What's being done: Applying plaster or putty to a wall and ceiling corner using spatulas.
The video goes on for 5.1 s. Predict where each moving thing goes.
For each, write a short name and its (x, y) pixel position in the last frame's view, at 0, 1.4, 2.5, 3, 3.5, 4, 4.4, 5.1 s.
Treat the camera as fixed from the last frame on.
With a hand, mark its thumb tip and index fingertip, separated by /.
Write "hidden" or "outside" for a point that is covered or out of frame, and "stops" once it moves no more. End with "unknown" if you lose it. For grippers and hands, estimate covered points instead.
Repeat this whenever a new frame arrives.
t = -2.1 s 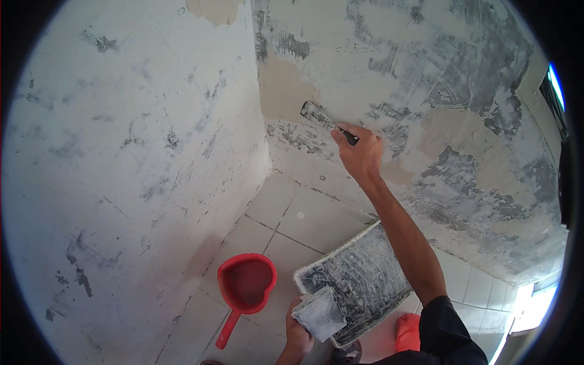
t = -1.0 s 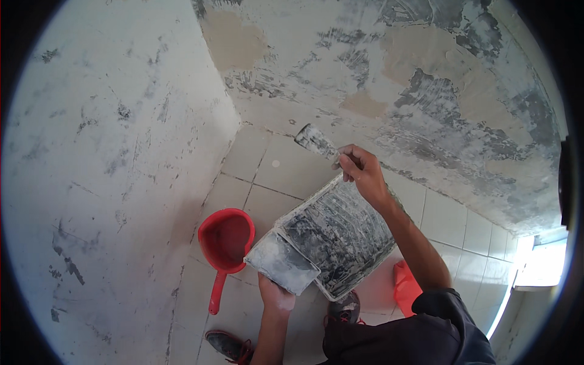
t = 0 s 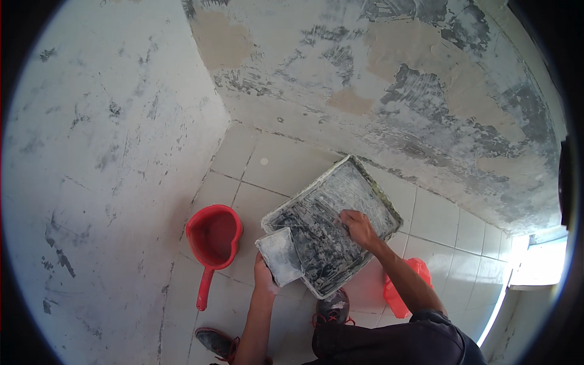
putty knife with black handle: (339, 214) (379, 196) (388, 202) (389, 210) (400, 215) (397, 219) stops
rectangular plastering trowel: (280, 256) (350, 237) stops
left hand: (266, 248)/(274, 237) (347, 232)/(344, 228) (281, 98)/(250, 89) (247, 85)/(226, 84) (276, 100)/(253, 95) (244, 86)/(224, 84) (236, 87)/(217, 82) (236, 91)/(218, 86)
right hand: (342, 215)/(342, 217) (386, 191)/(379, 201) (396, 200)/(389, 210) (398, 206)/(391, 216) (408, 214)/(402, 224) (405, 217)/(401, 229) stops

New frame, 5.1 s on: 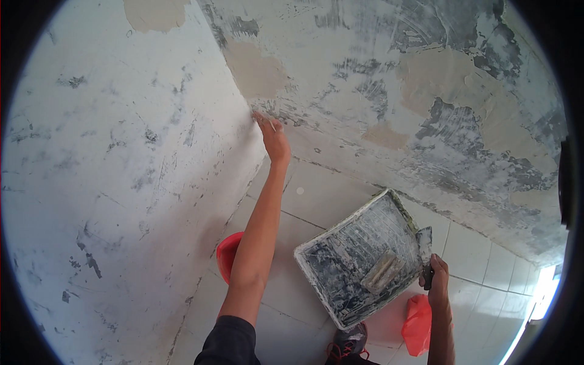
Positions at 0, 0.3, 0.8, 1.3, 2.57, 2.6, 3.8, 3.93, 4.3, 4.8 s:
putty knife with black handle: (426, 256) (421, 257) (416, 255) (412, 255) (403, 258) (402, 258) (406, 263) (400, 257) (388, 253) (292, 154)
left hand: (275, 119)/(257, 112) (292, 145)/(285, 139) (299, 176)/(299, 185) (210, 179)/(201, 144) (196, 174)/(194, 138) (196, 174)/(194, 138) (215, 152)/(215, 121) (174, 131)/(170, 93) (121, 109)/(117, 62) (189, 184)/(194, 155)
right hand: (435, 255)/(429, 267) (431, 253)/(424, 266) (422, 255)/(418, 268) (415, 256)/(412, 267) (407, 259)/(401, 269) (406, 259)/(401, 270) (409, 263)/(405, 273) (403, 260)/(399, 271) (388, 254)/(384, 263) (299, 173)/(308, 158)

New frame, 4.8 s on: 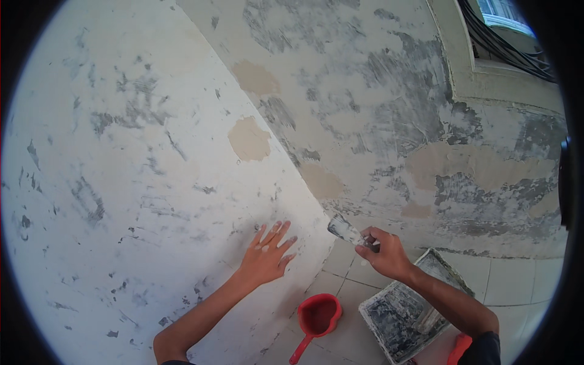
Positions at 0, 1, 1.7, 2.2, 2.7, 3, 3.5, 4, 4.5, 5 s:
putty knife with black handle: (353, 235) (281, 160) (280, 148) (285, 171) (282, 178) (281, 181) (275, 176) (260, 153) (256, 137) (252, 147)
left hand: (288, 257)/(291, 239) (216, 330)/(219, 320) (223, 332)/(226, 323) (220, 335)/(224, 327) (222, 339)/(226, 331) (221, 342)/(225, 333) (224, 344)/(228, 336) (227, 348)/(230, 340) (225, 351)/(229, 343) (225, 352)/(229, 344)
right hand: (358, 247)/(363, 237) (288, 166)/(287, 154) (289, 160)/(289, 150) (293, 180)/(292, 170) (289, 186)/(289, 174) (286, 189)/(285, 177) (278, 184)/(277, 172) (266, 167)/(265, 154) (264, 155)/(262, 143) (263, 160)/(260, 149)

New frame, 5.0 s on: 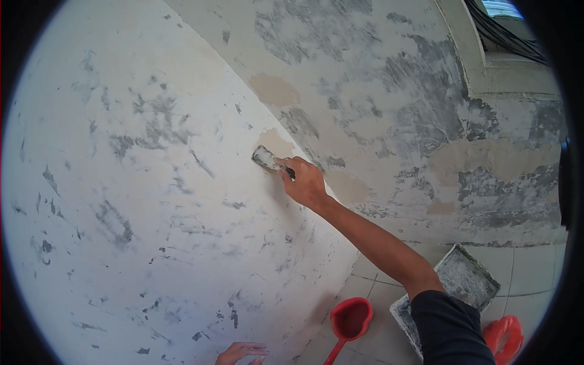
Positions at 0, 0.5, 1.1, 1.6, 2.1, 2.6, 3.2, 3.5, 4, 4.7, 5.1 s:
putty knife with black handle: (274, 162) (285, 173) (297, 166) (289, 154) (287, 139) (285, 139) (288, 142) (285, 133) (286, 133) (297, 161) (286, 161)
right hand: (285, 175)/(282, 164) (295, 181)/(290, 171) (302, 178)/(299, 167) (299, 166)/(296, 157) (298, 151)/(295, 141) (298, 152)/(295, 144) (298, 152)/(296, 143) (297, 147)/(295, 139) (298, 143)/(295, 136) (304, 168)/(302, 159) (294, 166)/(292, 157)

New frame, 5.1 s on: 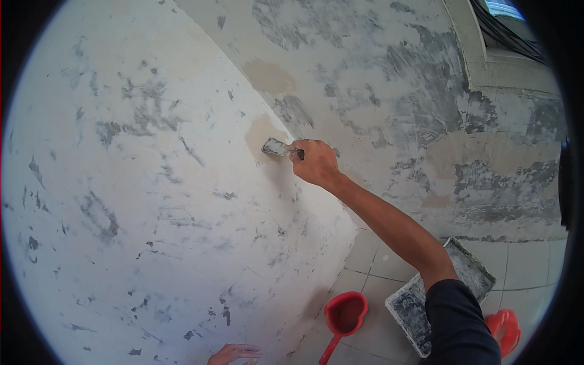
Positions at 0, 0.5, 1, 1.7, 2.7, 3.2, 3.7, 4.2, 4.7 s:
putty knife with black handle: (284, 150) (288, 147) (294, 152) (287, 136) (300, 138) (309, 168) (328, 222) (362, 230) (378, 208)
left hand: (256, 364)/(260, 356) outside/(259, 358) outside/(258, 358) (258, 364)/(262, 356) outside/(262, 357) outside/(263, 358) outside/(272, 354) (272, 349)/(278, 339) (261, 351)/(266, 341)
right hand: (293, 154)/(290, 146) (296, 155)/(294, 146) (305, 160)/(300, 152) (299, 148)/(296, 138) (309, 149)/(308, 141) (316, 167)/(308, 167) (336, 214)/(332, 224) (368, 221)/(374, 232) (371, 220)/(377, 213)

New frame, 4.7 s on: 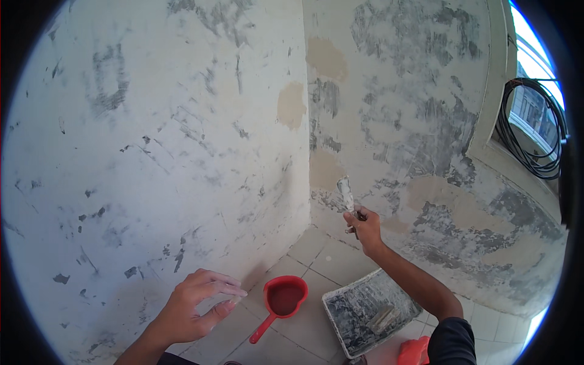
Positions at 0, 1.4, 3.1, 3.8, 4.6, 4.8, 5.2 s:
putty knife with black handle: (351, 207) (339, 161) (331, 160) (317, 171) (321, 163) (316, 168) (321, 171)
left hand: (234, 308)/(242, 297) (191, 272)/(177, 247) (192, 271)/(178, 245) (190, 272)/(177, 246) (191, 275)/(181, 238) unknown
right hand: (343, 214)/(348, 211) (333, 169)/(336, 168) (324, 166)/(325, 167) (312, 177)/(311, 177) (318, 169)/(321, 170) (313, 174)/(316, 174) (317, 176)/(320, 176)

